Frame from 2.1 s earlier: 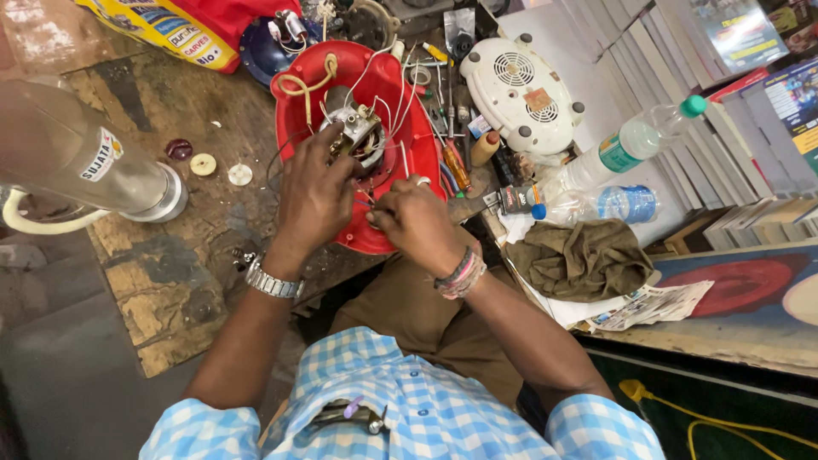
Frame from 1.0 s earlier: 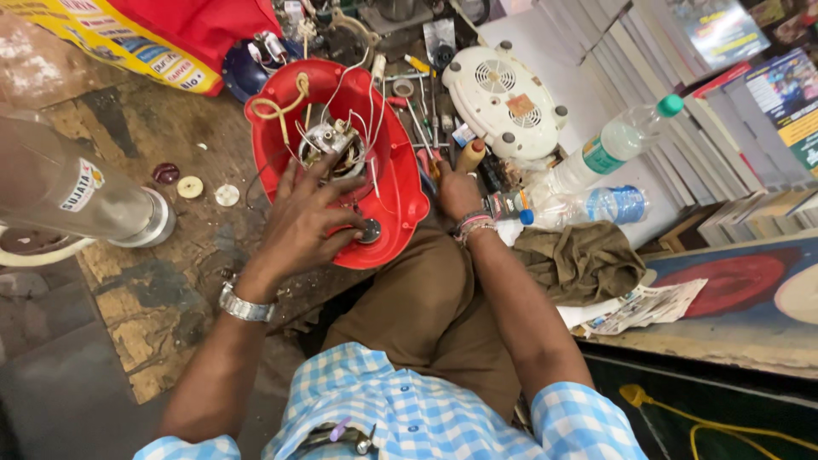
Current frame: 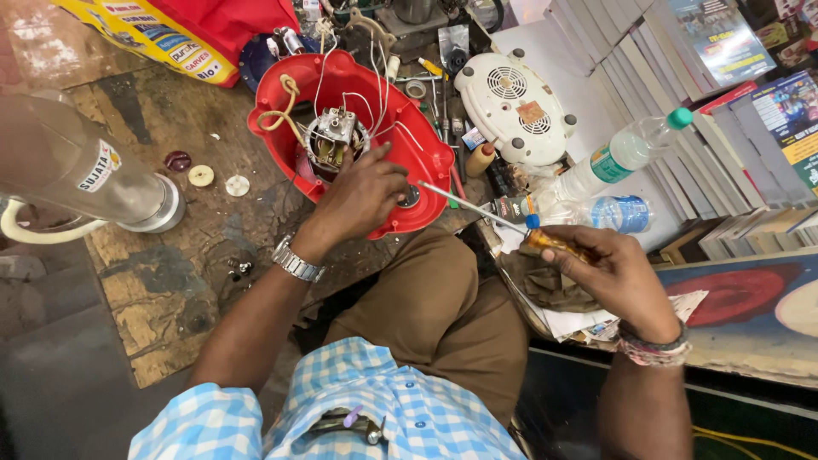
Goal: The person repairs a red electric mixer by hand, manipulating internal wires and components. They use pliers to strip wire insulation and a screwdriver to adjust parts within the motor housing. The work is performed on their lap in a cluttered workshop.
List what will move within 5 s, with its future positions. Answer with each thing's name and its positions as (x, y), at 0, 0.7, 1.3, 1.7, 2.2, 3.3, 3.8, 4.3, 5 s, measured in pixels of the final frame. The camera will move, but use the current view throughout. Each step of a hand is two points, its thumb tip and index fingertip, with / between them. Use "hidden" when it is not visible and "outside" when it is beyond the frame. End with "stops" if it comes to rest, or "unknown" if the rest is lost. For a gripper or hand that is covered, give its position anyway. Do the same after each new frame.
long screwdriver with amber handle: (524, 231) (505, 232) (510, 219) (511, 212) (510, 221) (469, 224) (505, 232) (484, 230) (484, 236)
left hand: (399, 198)/(401, 193) (399, 196)/(399, 193) (400, 196)/(398, 194) (400, 195)/(398, 195) (402, 193)/(400, 193) (399, 193)/(395, 190) (394, 185)/(388, 178) (396, 184)/(392, 177) (391, 174)/(385, 165)
right hand: (548, 257)/(545, 231) (534, 249)/(526, 230) (546, 237)/(531, 215) (546, 228)/(530, 206) (534, 245)/(527, 214) (482, 245)/(480, 213) (528, 252)/(517, 228) (506, 248)/(503, 221) (507, 262)/(508, 229)

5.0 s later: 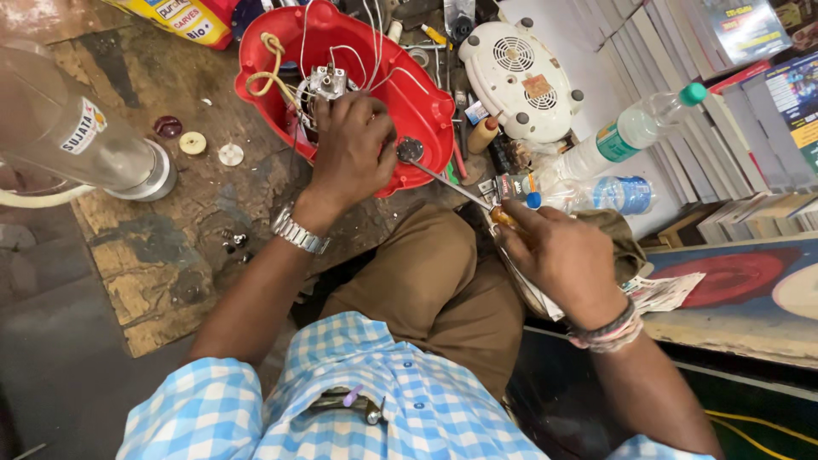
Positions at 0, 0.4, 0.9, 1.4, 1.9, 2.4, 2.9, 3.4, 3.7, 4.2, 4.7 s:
red mixer housing with motor: (345, 96) (345, 99) (346, 99) (345, 98) (345, 98) (343, 91) (344, 88) (319, 122) stops
long screwdriver with amber handle: (489, 208) (485, 200) (459, 212) (484, 198) (486, 199) (487, 196) (468, 189) (530, 222) (464, 180) (436, 148) (436, 151)
short blue wire: hidden hidden hidden hidden hidden hidden hidden (306, 202) (371, 184) (325, 225) (336, 233)
left hand: (391, 146)/(386, 135) (391, 151)/(382, 145) (393, 150)/(389, 140) (397, 145)/(390, 135) (397, 147)/(392, 140) (399, 134)/(389, 131) (399, 120)/(391, 119) (244, 136)/(245, 130) (368, 188)/(364, 178) (311, 173)/(312, 169) (294, 222)/(302, 204)
right hand: (509, 238)/(511, 205) (498, 218)/(498, 201) (468, 237)/(474, 200) (497, 217)/(502, 194) (500, 221)/(506, 192) (505, 216)/(506, 193) (487, 217)/(495, 180) (527, 245)/(543, 227) (462, 195)/(471, 179) (428, 185)/(432, 157) (411, 218)/(414, 196)

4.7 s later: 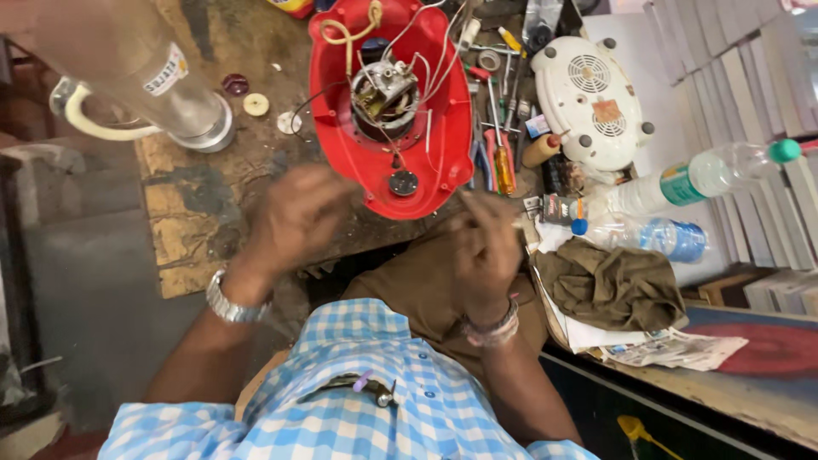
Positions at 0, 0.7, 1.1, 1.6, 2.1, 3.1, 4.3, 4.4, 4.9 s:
red mixer housing with motor: (389, 109) (389, 109) (389, 109) (389, 109) (390, 112) (428, 154) (403, 172) (402, 172) (392, 165)
short blue wire: (380, 220) (395, 236) (379, 240) (390, 281) (454, 290) (464, 317) (455, 330) stops
left hand: (345, 201)/(357, 186) (349, 238)/(348, 225) (327, 212)/(325, 198) (298, 96)/(278, 71) (338, 126)/(322, 74) (400, 206)/(368, 155) (373, 248)/(329, 207) (371, 247)/(327, 209) (360, 243)/(317, 203)
right hand: (458, 220)/(467, 199) (461, 242)/(455, 232) (436, 292)/(434, 282) (415, 287)/(417, 275) (471, 234)/(468, 213) (482, 245)/(486, 229) (465, 258)/(475, 259) (464, 259)/(472, 255) (463, 258)/(468, 262)

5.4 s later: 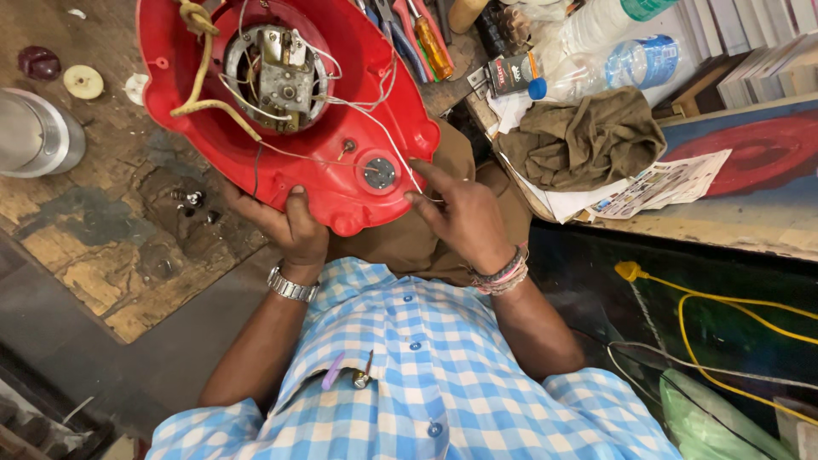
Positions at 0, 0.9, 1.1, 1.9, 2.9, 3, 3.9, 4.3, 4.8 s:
red mixer housing with motor: (289, 97) (300, 105) (299, 111) (292, 107) (307, 93) (305, 84) (269, 13) stops
short blue wire: (457, 245) (502, 230) (499, 236) hidden hidden hidden hidden hidden hidden
left hand: (299, 186)/(222, 166) (299, 196)/(228, 167) (298, 196)/(230, 172) (294, 193)/(226, 168) (304, 175)/(231, 140) (301, 170)/(225, 127) (201, 49)/outside (200, 47)/outside (198, 53)/outside
right hand: (410, 199)/(417, 161) (400, 236)/(395, 182) (401, 236)/(396, 186) (387, 237)/(382, 194) (438, 202)/(424, 182) (432, 192)/(416, 171) (295, 99)/(290, 90) (303, 101)/(311, 91) (300, 107)/(309, 97)

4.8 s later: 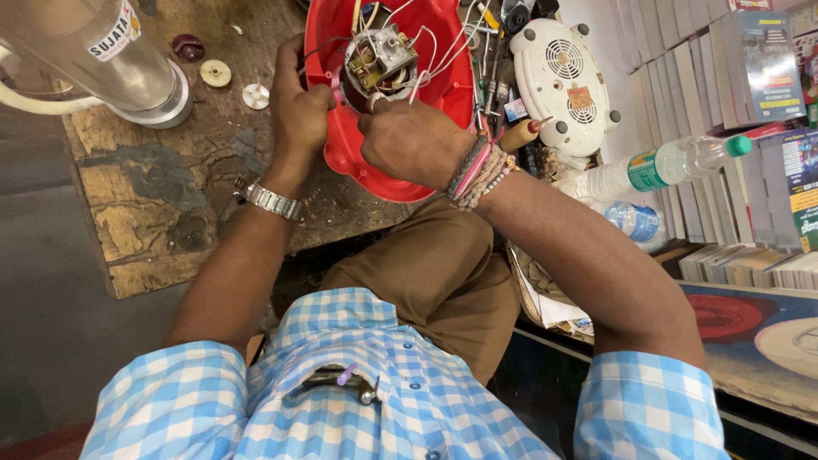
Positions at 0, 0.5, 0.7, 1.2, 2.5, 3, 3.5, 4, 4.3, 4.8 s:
red mixer housing with motor: (387, 87) (391, 77) (390, 78) (402, 90) (401, 65) stops
short blue wire: hidden hidden hidden hidden (415, 167) (435, 159) (450, 125) (451, 122) (444, 129) (415, 132)
left hand: (324, 88)/(315, 38) (336, 81)/(309, 23) (332, 86)/(308, 24) (341, 91)/(300, 32) (400, 135)/(423, 124) (410, 129)/(409, 119) (409, 123)/(406, 113) (406, 120)/(406, 111) (408, 118)/(408, 110) (403, 117)/(412, 95)
right hand: (389, 153)/(397, 148) (404, 143)/(406, 138) (406, 139)/(412, 132) (404, 159)/(408, 153) (415, 199)/(426, 196) (447, 191)/(456, 188) (487, 128)/(494, 134) (489, 125)/(493, 129) (471, 134)/(479, 106) (410, 140)/(417, 125)

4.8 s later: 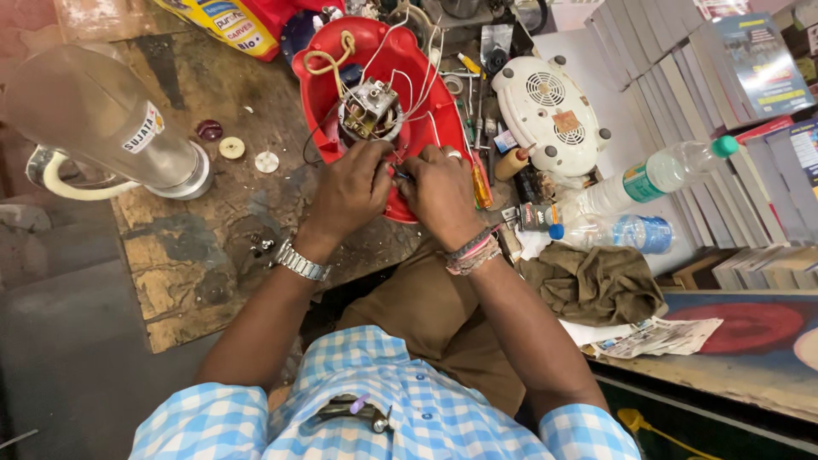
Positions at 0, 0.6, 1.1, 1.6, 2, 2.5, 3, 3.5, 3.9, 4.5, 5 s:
short blue wire: (400, 175) (396, 168) (393, 162) (423, 244) (392, 233) (408, 230) (406, 238) (355, 243) (345, 224) (367, 182) (348, 158)
left hand: (385, 164)/(390, 144) (385, 166)/(389, 142) (377, 165)/(382, 144) (413, 245)/(411, 226) (362, 225)/(364, 226) (344, 212)/(348, 211) (334, 219)/(339, 218) (299, 221)/(301, 217) (290, 214)/(294, 210) (284, 193)/(300, 191) (291, 184)/(301, 177)
right hand: (399, 183)/(403, 168) (403, 175)/(409, 166) (399, 160)/(413, 155) (406, 246)/(410, 239) (420, 254)/(417, 242) (470, 253)/(470, 243) (486, 264)/(479, 258) (454, 212)/(466, 198) (475, 189)/(486, 171) (474, 187)/(502, 170) (480, 157)/(478, 162)

